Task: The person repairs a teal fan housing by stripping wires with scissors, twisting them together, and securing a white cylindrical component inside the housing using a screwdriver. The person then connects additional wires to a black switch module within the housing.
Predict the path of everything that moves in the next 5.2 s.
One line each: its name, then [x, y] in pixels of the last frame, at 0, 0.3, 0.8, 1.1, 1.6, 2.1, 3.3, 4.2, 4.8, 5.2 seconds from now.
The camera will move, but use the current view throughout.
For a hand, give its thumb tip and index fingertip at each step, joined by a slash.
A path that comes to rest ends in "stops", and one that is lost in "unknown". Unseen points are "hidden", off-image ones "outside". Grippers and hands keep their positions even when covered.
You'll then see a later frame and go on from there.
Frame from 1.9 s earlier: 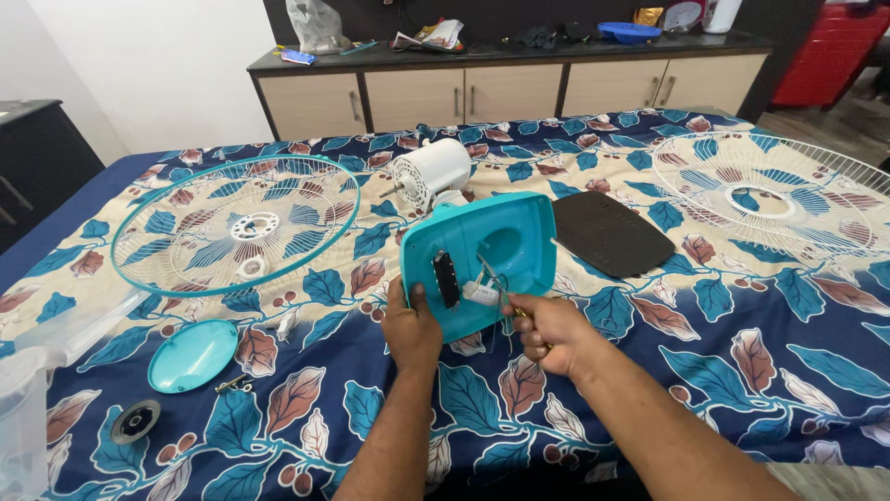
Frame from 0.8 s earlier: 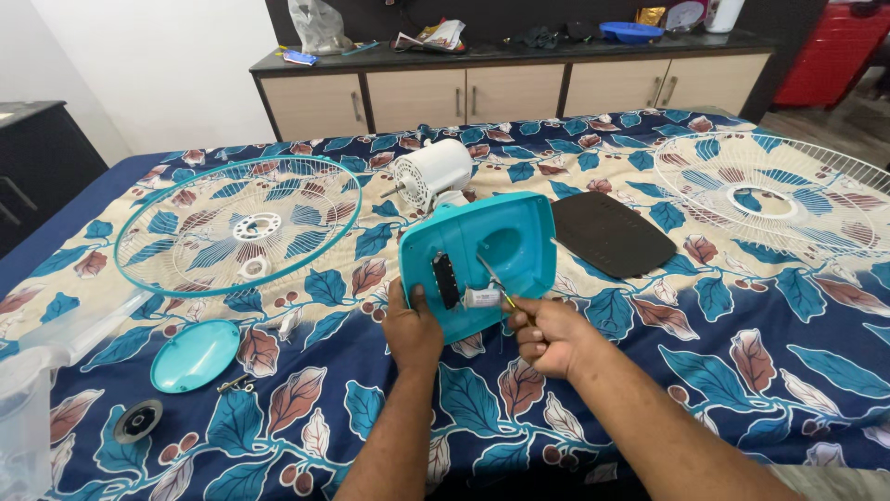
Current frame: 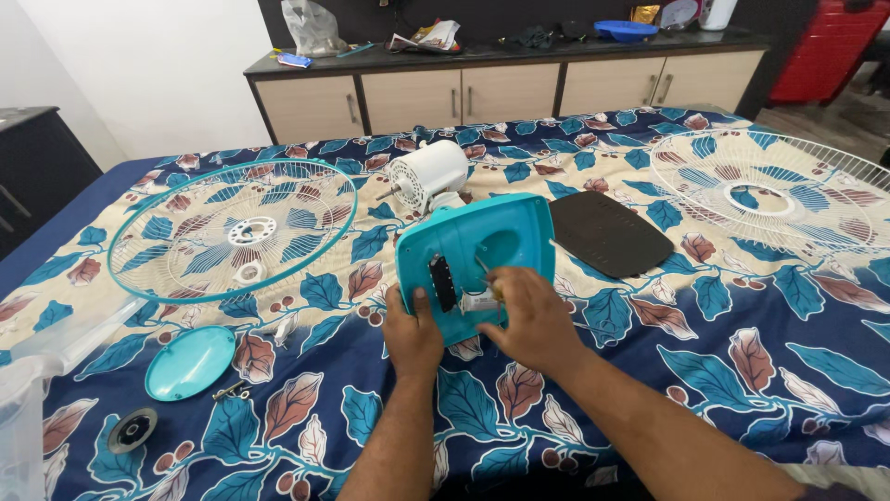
yellow screwdriver: [495, 288] [508, 271] [527, 264] [536, 251] [541, 244] [553, 253] [526, 309] [520, 296] [512, 314] [533, 270]
white cylindrical capacitor: [478, 301] [476, 289] [484, 272] [486, 270] [492, 269] [499, 267] [504, 276] [504, 276] [504, 276] [511, 283]
right hand: [481, 328]/[498, 288] [468, 296]/[504, 273] [484, 262]/[503, 266] [494, 254]/[511, 248] [506, 254]/[520, 251] [513, 258]/[532, 258] [521, 316]/[530, 307] [509, 294]/[512, 301] [514, 307]/[508, 327] [513, 305]/[532, 275]

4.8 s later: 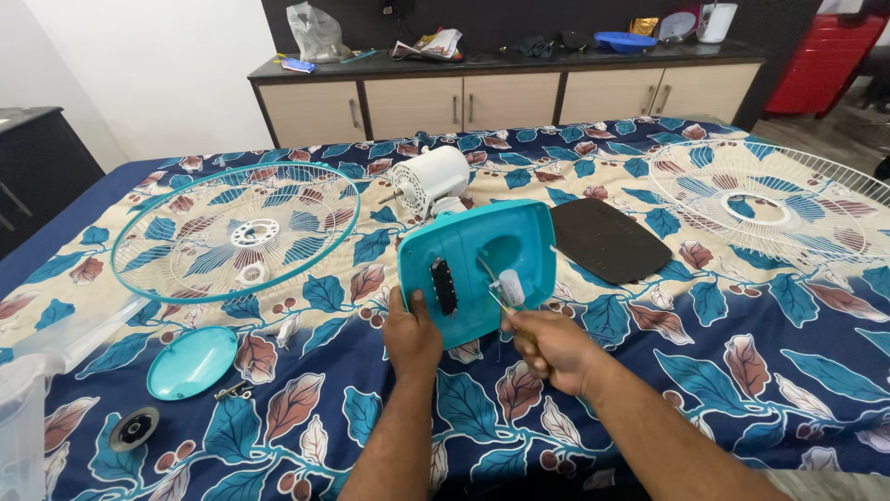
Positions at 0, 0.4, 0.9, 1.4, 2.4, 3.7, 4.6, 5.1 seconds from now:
yellow screwdriver: [513, 319] [534, 275] [545, 258] [539, 254] [637, 320] [650, 334] stops
small scissors: hidden hidden hidden hidden hidden [466, 390] [290, 369] [292, 380]
thin black wire: hidden hidden hidden hidden [553, 301] [553, 301] [550, 305] [514, 319]
left hand: [419, 288]/[417, 295] [423, 286]/[418, 294] [420, 286]/[415, 291] [421, 286]/[418, 292] [394, 272]/[369, 271] [472, 405]/[482, 396] [302, 356]/[284, 354] [510, 358]/[497, 336]
right hand: [515, 312]/[509, 331] [514, 309]/[533, 280] [518, 281]/[533, 262] [512, 278]/[530, 260] [630, 325]/[636, 314] [478, 409]/[492, 400] [554, 320]/[553, 317] [513, 328]/[510, 320]

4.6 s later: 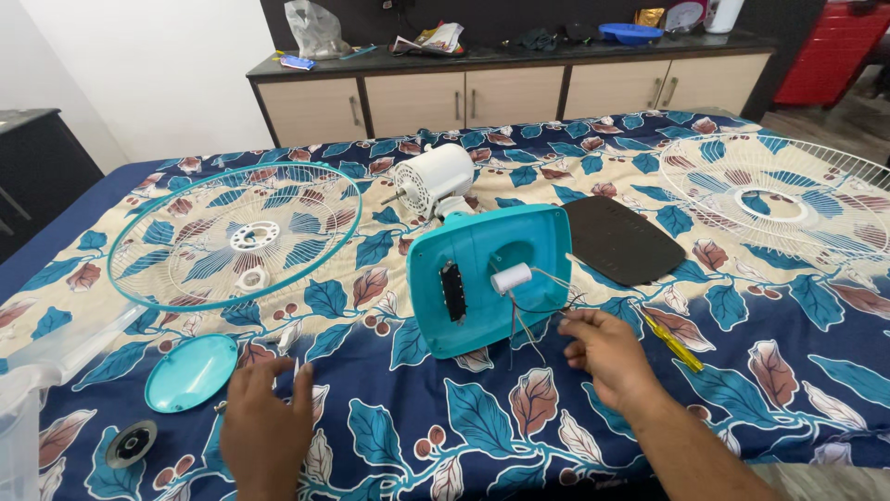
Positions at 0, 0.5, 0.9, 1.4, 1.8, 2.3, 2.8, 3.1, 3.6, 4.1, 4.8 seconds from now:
thin black wire: [563, 309] [526, 324] [531, 309] [531, 309] [531, 309] hidden hidden hidden hidden [524, 300] [530, 309]
left hand: [308, 366]/[289, 364] [524, 367]/[510, 344] [511, 336]/[499, 326] [498, 326]/[497, 322] [490, 325]/[486, 321] [483, 321]/[484, 328] [480, 330]/[474, 320] [484, 322]/[482, 326] [481, 320]/[480, 335] [524, 356]/[502, 345] [478, 321]/[471, 322]
right hand: [567, 324]/[566, 320] [525, 333]/[521, 325] [518, 340]/[511, 338] [514, 349]/[516, 345] [503, 349]/[499, 313] [494, 328]/[490, 320] [495, 328]/[493, 319] [495, 330]/[493, 319] [494, 330]/[490, 321] [522, 304]/[520, 296] [543, 303]/[537, 304]

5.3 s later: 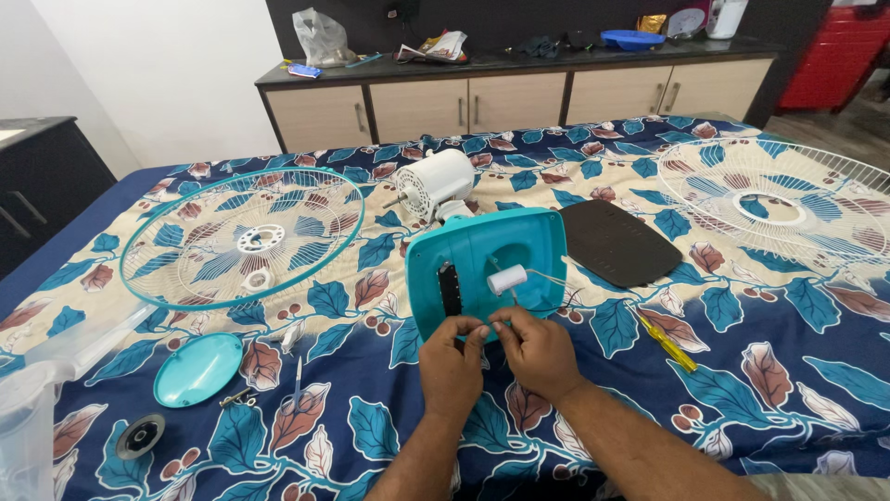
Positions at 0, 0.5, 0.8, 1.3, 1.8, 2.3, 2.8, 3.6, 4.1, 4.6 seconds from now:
thin black wire: [498, 321] [490, 327] [482, 324] [481, 310] [472, 304] [469, 306] [466, 326] [470, 335] [492, 333] [495, 335]
left hand: [487, 327]/[479, 327] [475, 324]/[472, 328] [477, 326]/[475, 327] [434, 308]/[392, 293] [449, 315]/[412, 294] [448, 314]/[409, 292] [462, 326]/[457, 319] [472, 327]/[463, 331] [321, 383]/[284, 370] [370, 366]/[362, 366]
right hand: [494, 325]/[494, 319] [492, 328]/[494, 317] [487, 328]/[483, 316] [485, 317]/[484, 307] [473, 306]/[473, 300] [468, 307]/[470, 303] [468, 332]/[471, 328] [474, 338]/[472, 334] [477, 335]/[478, 329] [478, 335]/[480, 329]

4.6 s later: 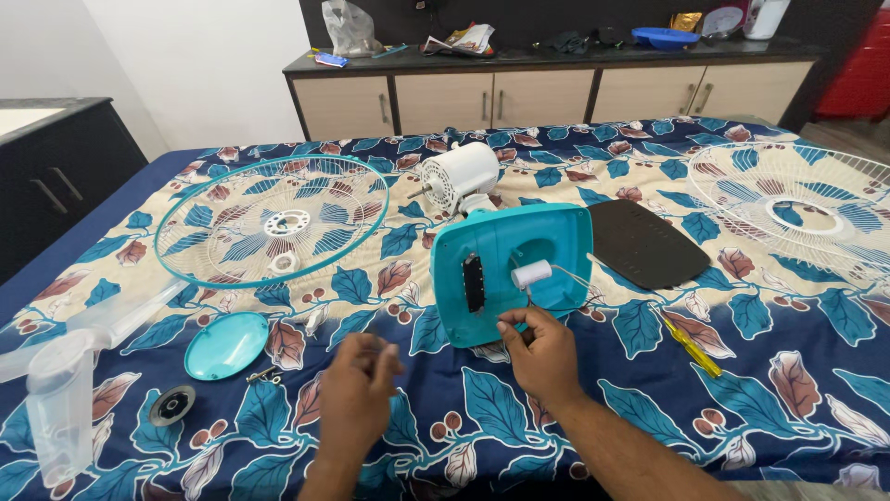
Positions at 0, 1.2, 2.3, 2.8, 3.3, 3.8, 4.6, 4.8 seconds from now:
small scissors: hidden [504, 353] [506, 346] [506, 346] [506, 346] [507, 346] [503, 341] [455, 330]
left hand: [393, 350]/[384, 350] [517, 370]/[506, 361] [521, 362]/[507, 343] [522, 360]/[507, 347] [521, 360]/[509, 341] [522, 359]/[510, 341] [507, 352]/[504, 333] [459, 346]/[456, 318]

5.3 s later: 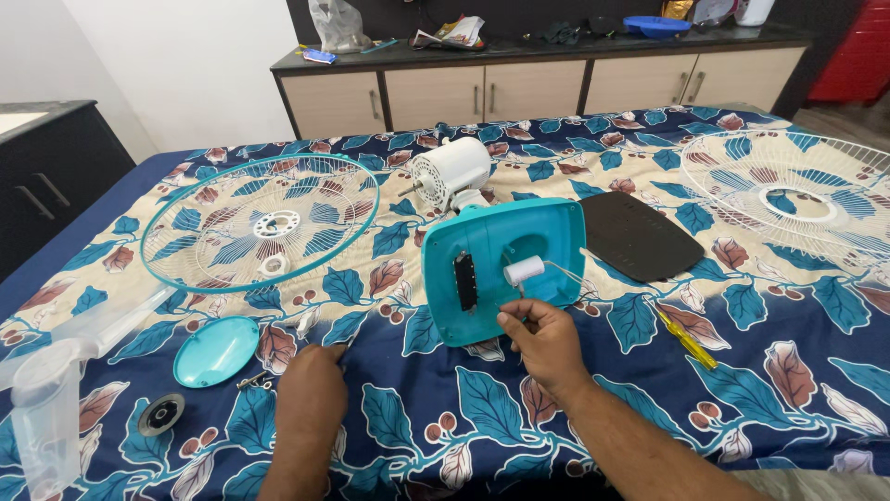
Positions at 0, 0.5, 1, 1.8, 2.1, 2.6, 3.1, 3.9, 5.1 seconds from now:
thin black wire: [515, 319] [510, 321] [495, 329] [493, 328] [489, 329] [516, 312] [503, 303] [497, 293] [488, 292]
left hand: [339, 365]/[345, 348] [354, 342]/[356, 320] [483, 329]/[478, 320] [475, 330]/[469, 327] [471, 328]/[468, 327] [452, 307]/[410, 299] [456, 302]/[420, 279] [439, 294]/[443, 294] [444, 296]/[450, 294]
right hand: [500, 318]/[499, 313] [495, 325]/[495, 318] [491, 331]/[492, 325] [489, 332]/[489, 325] [486, 335]/[484, 324] [505, 310]/[505, 307] [493, 300]/[493, 294] [490, 288]/[493, 285] [485, 290]/[486, 288]

